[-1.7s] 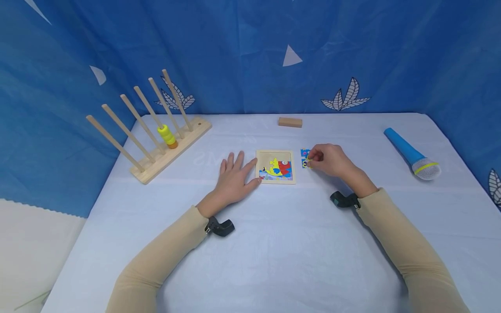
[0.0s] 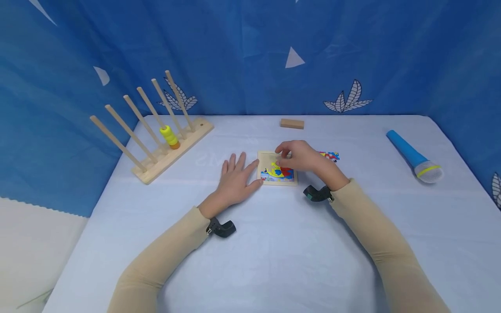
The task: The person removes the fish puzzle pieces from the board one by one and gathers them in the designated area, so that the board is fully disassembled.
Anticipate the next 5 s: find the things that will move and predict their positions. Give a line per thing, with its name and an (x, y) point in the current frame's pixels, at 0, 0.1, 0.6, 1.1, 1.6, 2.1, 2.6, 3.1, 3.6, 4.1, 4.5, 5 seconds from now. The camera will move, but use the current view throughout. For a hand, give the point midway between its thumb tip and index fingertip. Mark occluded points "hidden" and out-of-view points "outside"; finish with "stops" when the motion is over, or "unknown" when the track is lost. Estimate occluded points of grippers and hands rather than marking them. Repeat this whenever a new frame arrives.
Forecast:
yellow fish-body puzzle piece: (276, 166) (276, 166) (276, 166) (276, 165) (277, 163) (274, 164) (297, 151) (320, 158) (319, 162) stops
right hand: (276, 158) (275, 162) (273, 168) (273, 169) (273, 169) (270, 168) (296, 150) (323, 159) (323, 162) stops

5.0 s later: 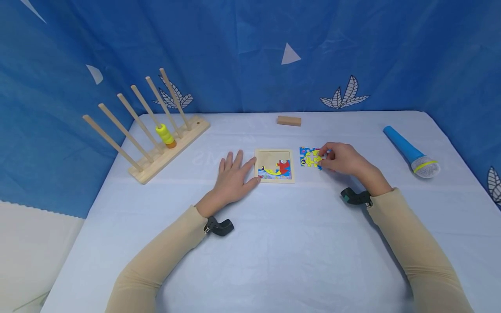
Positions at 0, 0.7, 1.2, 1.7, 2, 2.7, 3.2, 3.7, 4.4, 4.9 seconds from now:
red fish-tail puzzle piece: (284, 164) (284, 164) (284, 164) (283, 164) (284, 164) (284, 164) (284, 164) (287, 161) (329, 151) (334, 158)
right hand: (321, 161) (321, 156) (290, 157) (281, 167) (282, 168) (282, 168) (283, 166) (287, 160) (329, 150) (336, 158)

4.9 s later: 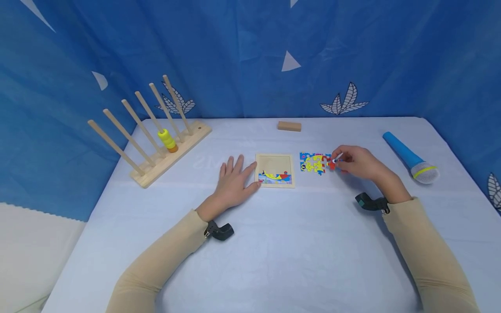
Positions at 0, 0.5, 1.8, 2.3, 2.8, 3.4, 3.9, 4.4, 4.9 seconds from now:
right hand: (336, 163) (333, 166) (336, 167) (336, 167) (323, 162) (264, 171) (261, 177) stops

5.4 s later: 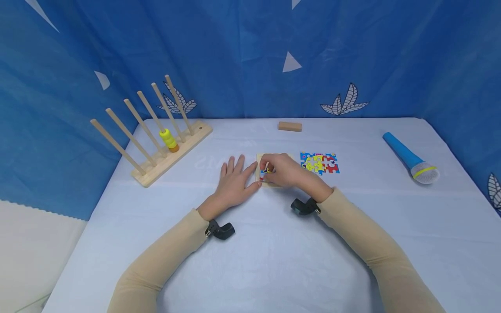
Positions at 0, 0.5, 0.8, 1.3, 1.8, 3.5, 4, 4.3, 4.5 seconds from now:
light blue corner puzzle piece with pink spot: (265, 174) (292, 162) (308, 162) (311, 175) (307, 176) stops
right hand: (263, 175) (290, 163) (307, 165) (312, 176) (308, 178) (305, 179) (305, 179) (310, 182) (309, 183)

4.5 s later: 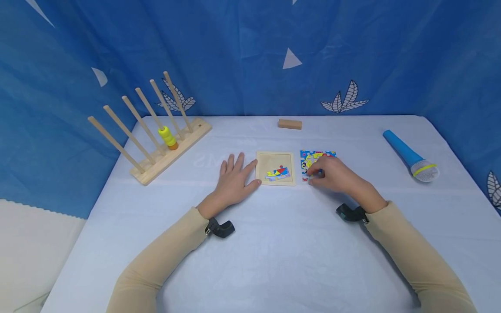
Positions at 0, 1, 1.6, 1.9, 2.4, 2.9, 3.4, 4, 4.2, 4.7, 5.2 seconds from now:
yellow and light blue edge puzzle piece: (272, 176) (272, 176) (272, 176) (273, 175) (273, 175) (273, 175) (288, 166) (320, 170) (320, 172) stops
right hand: (309, 181) (304, 168) (272, 177) (273, 177) (273, 177) (273, 176) (290, 165) (324, 171) (323, 173) stops

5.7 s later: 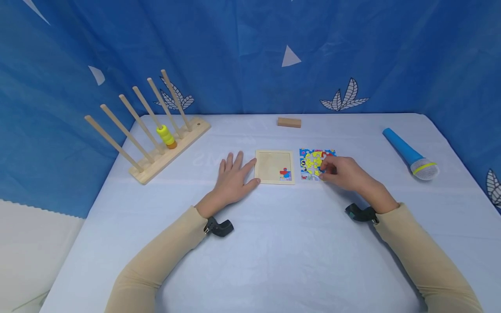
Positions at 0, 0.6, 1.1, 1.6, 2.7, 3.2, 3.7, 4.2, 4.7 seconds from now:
blue and red corner puzzle piece: (286, 174) (286, 174) (286, 174) (286, 174) (286, 174) (286, 173) (286, 173) (286, 171) (316, 162)
right hand: (323, 175) (323, 175) (324, 174) (301, 170) (282, 178) (282, 178) (282, 178) (285, 175) (314, 164)

